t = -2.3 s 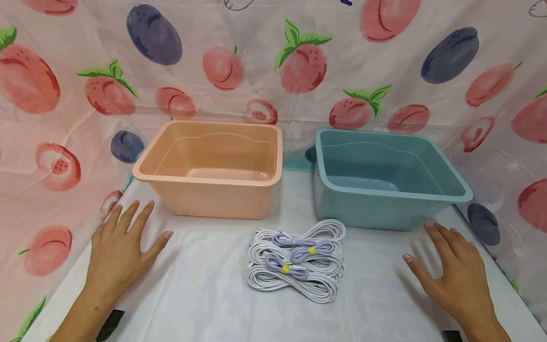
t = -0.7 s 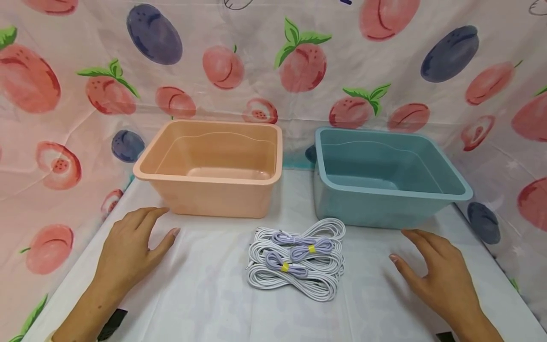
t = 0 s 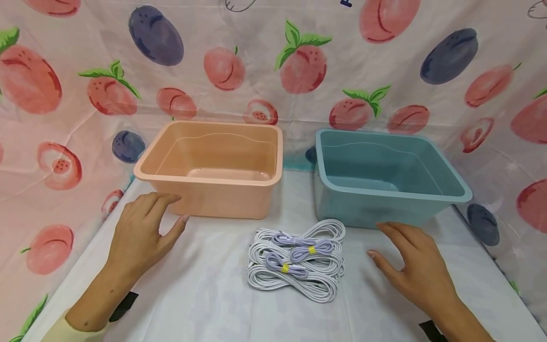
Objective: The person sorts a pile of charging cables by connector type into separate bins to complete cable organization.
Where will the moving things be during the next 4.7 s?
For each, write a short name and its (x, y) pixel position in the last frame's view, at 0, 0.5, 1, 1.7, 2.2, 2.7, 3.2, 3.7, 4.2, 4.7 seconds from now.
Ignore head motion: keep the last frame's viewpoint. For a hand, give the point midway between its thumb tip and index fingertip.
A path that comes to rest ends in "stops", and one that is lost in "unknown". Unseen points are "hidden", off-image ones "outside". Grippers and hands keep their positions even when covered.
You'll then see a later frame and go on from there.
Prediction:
lavender cable bundle with yellow tie: (312, 250) (312, 250) (312, 250) (312, 250) (311, 251) (311, 251) (312, 245) (306, 233) (298, 222) (288, 208)
left hand: (185, 207) (192, 191) (198, 180) stops
right hand: (374, 241) (352, 236) (328, 240) (313, 252) (314, 253) (313, 252) (315, 247) (309, 235) (300, 223) (292, 210)

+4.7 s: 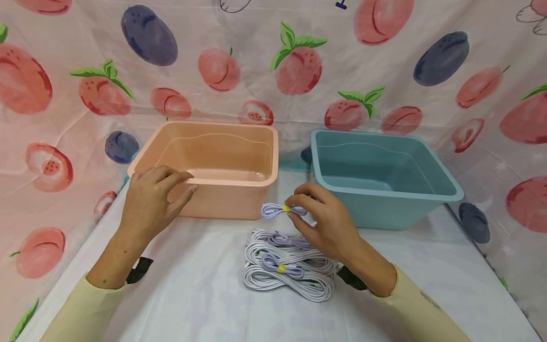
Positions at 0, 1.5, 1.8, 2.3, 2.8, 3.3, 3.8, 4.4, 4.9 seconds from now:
lavender cable bundle with yellow tie: (285, 209) (265, 175) (262, 174) (269, 171) hidden hidden hidden hidden hidden
right hand: (288, 211) (268, 176) (266, 174) (263, 170) (268, 173) (276, 186) (283, 201) (288, 215) (290, 221)

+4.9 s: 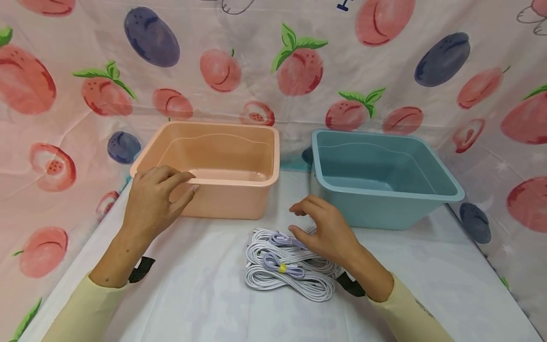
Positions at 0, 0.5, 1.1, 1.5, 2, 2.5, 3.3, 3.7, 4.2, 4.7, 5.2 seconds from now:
lavender cable bundle with white tie: (288, 241) (288, 241) (288, 241) (290, 242) (290, 240) (291, 235) (288, 228) (288, 221) (286, 211) (282, 200) (270, 184)
right hand: (291, 221) (290, 233) (291, 243) (293, 245) (294, 242) (296, 236) (292, 229) (291, 223) (290, 212) (285, 203) (274, 186)

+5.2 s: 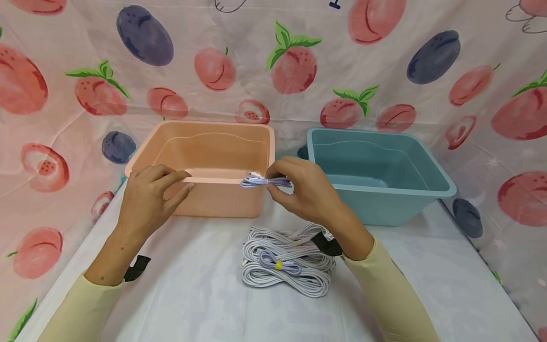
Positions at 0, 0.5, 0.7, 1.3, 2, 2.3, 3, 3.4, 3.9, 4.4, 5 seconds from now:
lavender cable bundle with white tie: (265, 181) (257, 172) (253, 169) (240, 169) (243, 176) hidden hidden hidden hidden hidden hidden
right hand: (269, 184) (261, 173) (256, 171) (244, 171) (240, 171) (245, 172) (254, 178) (259, 189) (270, 204) (273, 219) (276, 232)

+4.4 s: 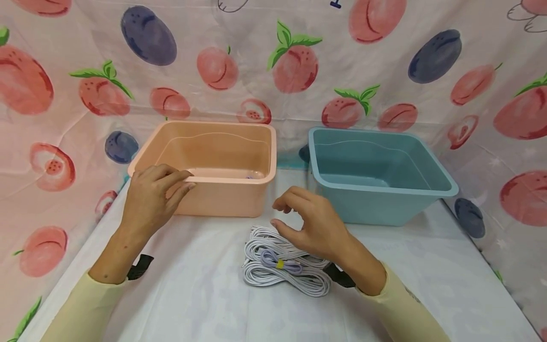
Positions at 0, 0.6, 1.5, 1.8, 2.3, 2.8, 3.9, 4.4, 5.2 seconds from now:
lavender cable bundle with yellow tie: (280, 263) (280, 263) (280, 263) (280, 263) (279, 263) (279, 264) (280, 261) (281, 256) (277, 241)
right hand: (274, 218) (277, 231) (276, 250) (278, 255) (281, 265) (282, 267) (284, 263) (286, 256) (280, 241)

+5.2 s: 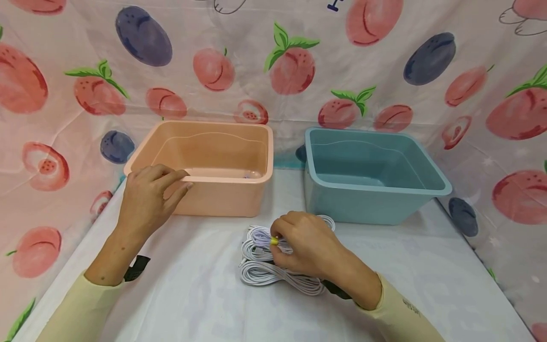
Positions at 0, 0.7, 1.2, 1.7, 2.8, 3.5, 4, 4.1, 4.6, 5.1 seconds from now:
lavender cable bundle with yellow tie: (274, 241) (270, 227) (271, 214) (270, 203) (265, 178) (260, 173) (262, 171) (260, 171) hidden hidden
right hand: (277, 241) (270, 228) (271, 216) (269, 205) (264, 181) (258, 173) (256, 170) (256, 170) (260, 169) (265, 178)

